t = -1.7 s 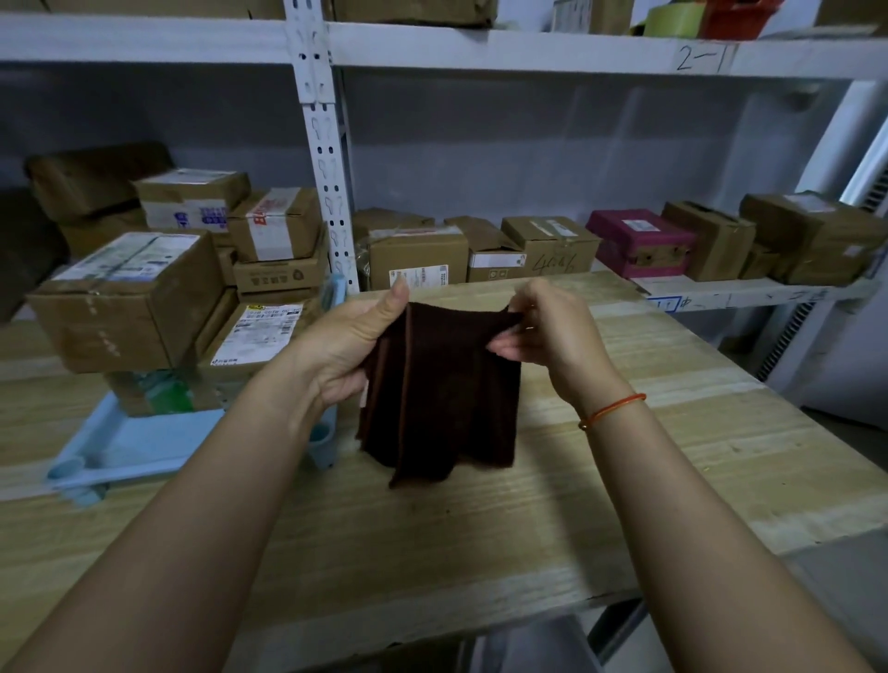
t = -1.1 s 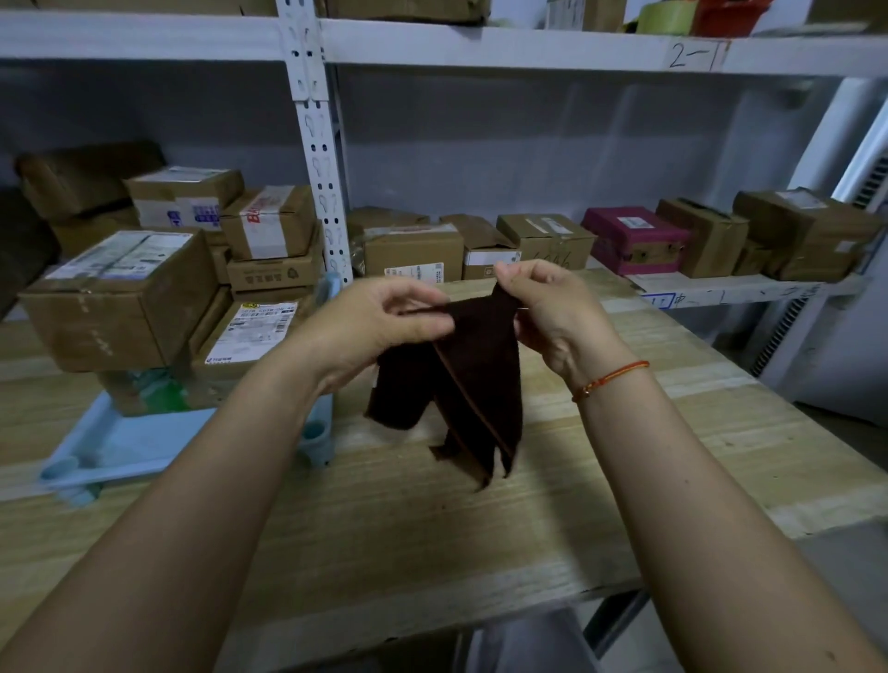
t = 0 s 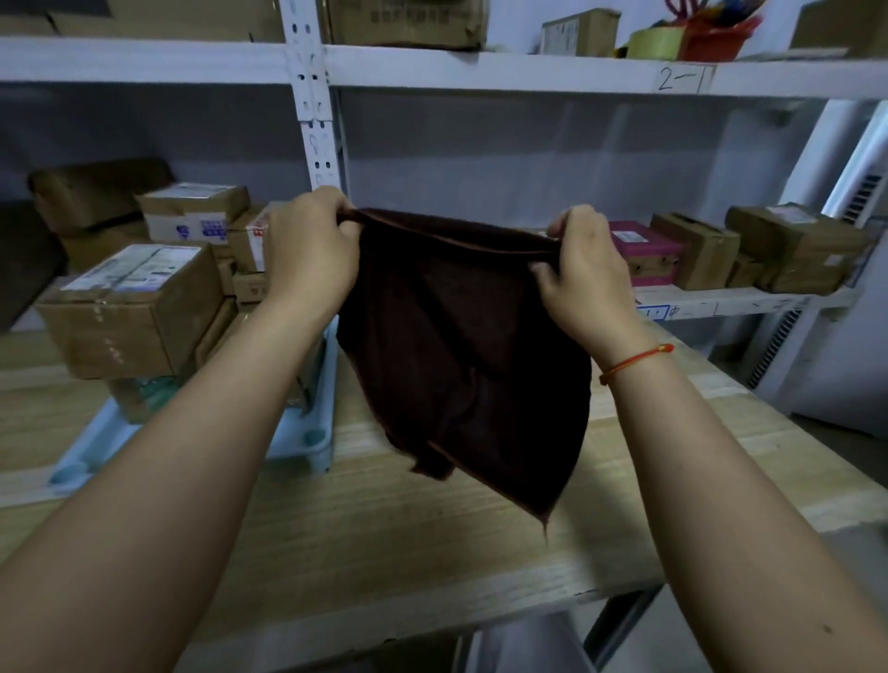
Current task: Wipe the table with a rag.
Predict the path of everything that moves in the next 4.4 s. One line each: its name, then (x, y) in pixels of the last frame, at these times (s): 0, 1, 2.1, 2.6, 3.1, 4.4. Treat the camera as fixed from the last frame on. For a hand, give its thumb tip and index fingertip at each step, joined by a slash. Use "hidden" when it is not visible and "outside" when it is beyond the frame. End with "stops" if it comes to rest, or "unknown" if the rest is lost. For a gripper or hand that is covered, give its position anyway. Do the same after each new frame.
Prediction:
dark brown rag: (465, 354) (465, 392) (468, 452) (385, 456) (413, 449) (401, 533)
left hand: (341, 211)/(350, 212) (373, 270)/(377, 272) (363, 459)/(362, 452) (311, 375)/(309, 365) (352, 360)/(354, 355) (365, 367)/(372, 371)
right hand: (542, 259)/(555, 230) (577, 286)/(559, 274) (544, 398)/(552, 406) (396, 385)/(384, 392) (365, 453)/(374, 416) (332, 537)/(356, 477)

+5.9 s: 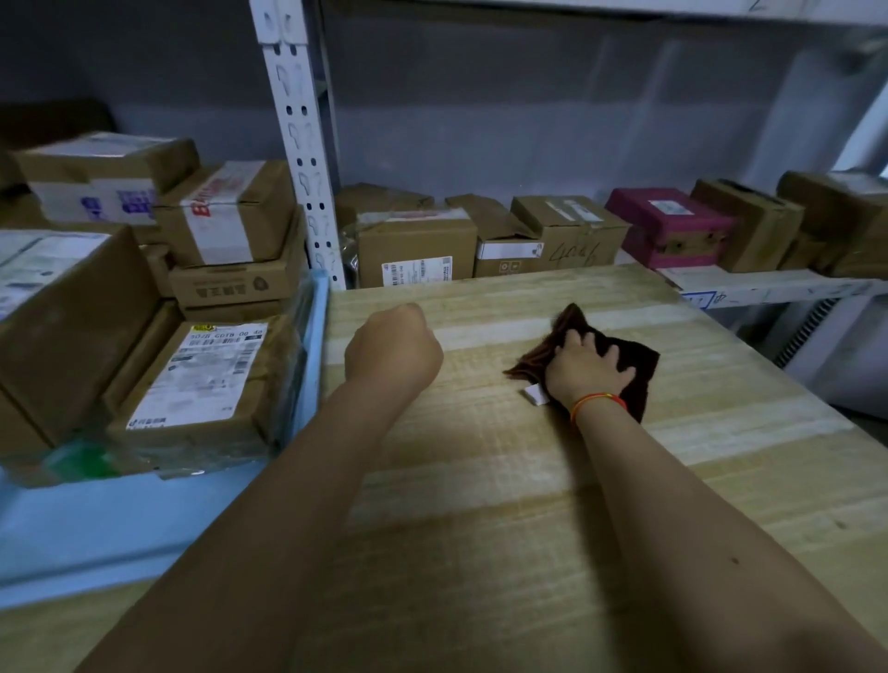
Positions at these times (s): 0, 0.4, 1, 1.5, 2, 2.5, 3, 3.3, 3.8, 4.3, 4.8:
dark brown rag: (590, 368) (503, 337) (399, 301) (549, 308) (528, 382) (491, 441) (539, 474) (516, 530) (458, 526) (437, 413) (504, 337)

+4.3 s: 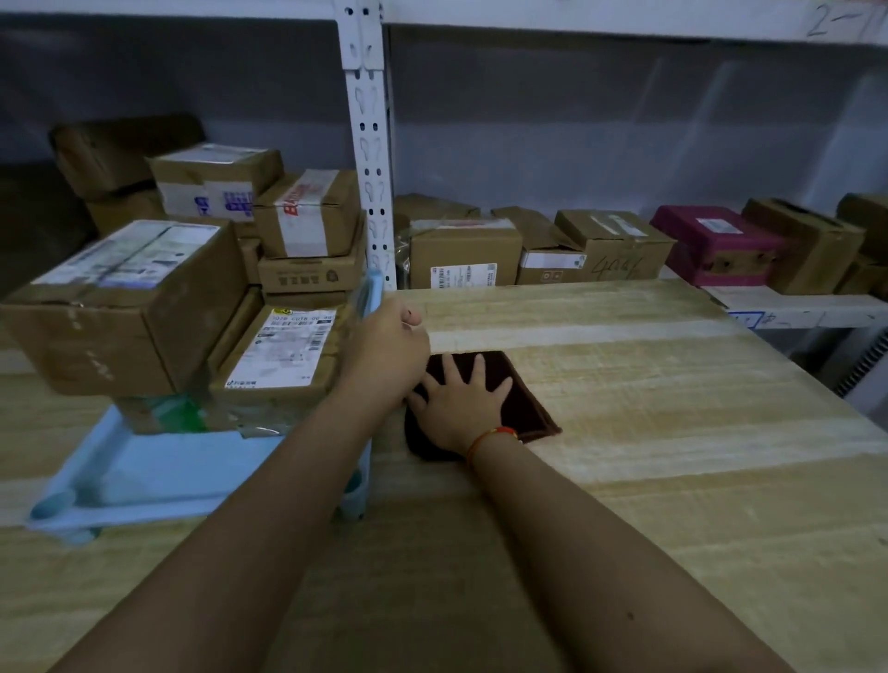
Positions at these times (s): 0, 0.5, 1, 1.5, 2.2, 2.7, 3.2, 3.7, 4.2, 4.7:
dark brown rag: (479, 405) (545, 341) (580, 315) (457, 312) (453, 450) (534, 624) (782, 530) (644, 615) (506, 489) (519, 481)
left hand: (412, 319)/(420, 308) (436, 306)/(438, 296) (445, 291)/(447, 280) (409, 279)/(414, 266) (418, 310)/(430, 293) (478, 387)/(491, 362) (528, 432)/(536, 410) (494, 480)/(502, 458) (413, 425)/(423, 442) (439, 437)/(447, 421)
right hand: (410, 389)/(416, 363) (526, 301)/(539, 313) (541, 284)/(562, 287) (406, 315)/(400, 302) (404, 478)/(383, 458) (489, 672)/(449, 607) (756, 491)/(746, 488) (572, 565)/(573, 557) (555, 435)/(498, 454) (591, 400)/(529, 438)

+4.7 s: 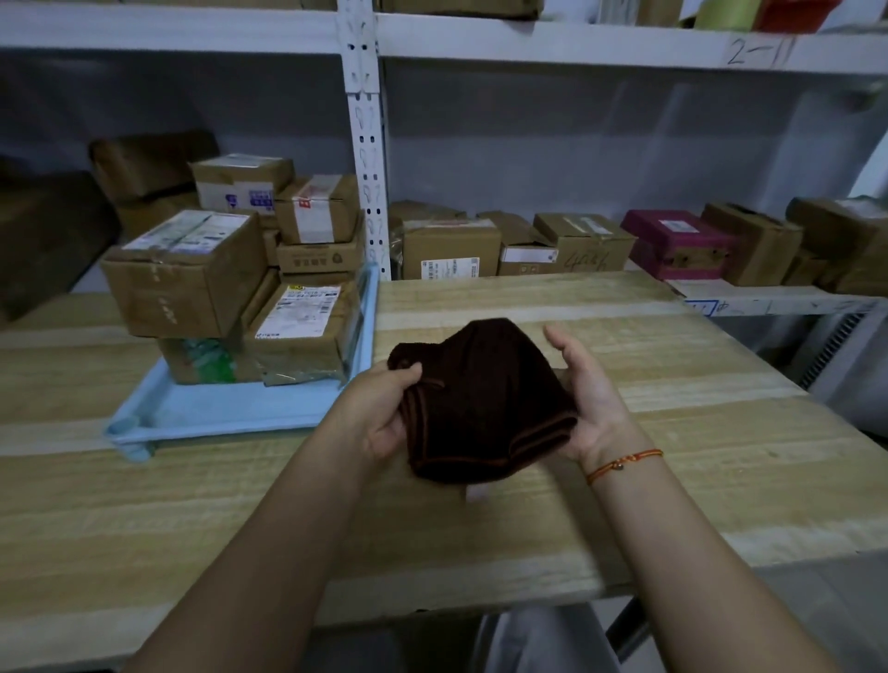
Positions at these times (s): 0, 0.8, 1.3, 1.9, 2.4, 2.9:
dark brown rag: (483, 400) (477, 403) (437, 382) (261, 387) (267, 397) (287, 393)
left hand: (422, 371)/(429, 364) (406, 321)/(463, 359) (410, 347)/(414, 353) (201, 370)/(182, 381) (223, 382)/(243, 385) (241, 396)/(253, 397)
right hand: (531, 331)/(488, 363) (465, 354)/(459, 316) (476, 383)/(461, 376) (326, 369)/(332, 355) (291, 374)/(304, 388) (305, 388)/(315, 404)

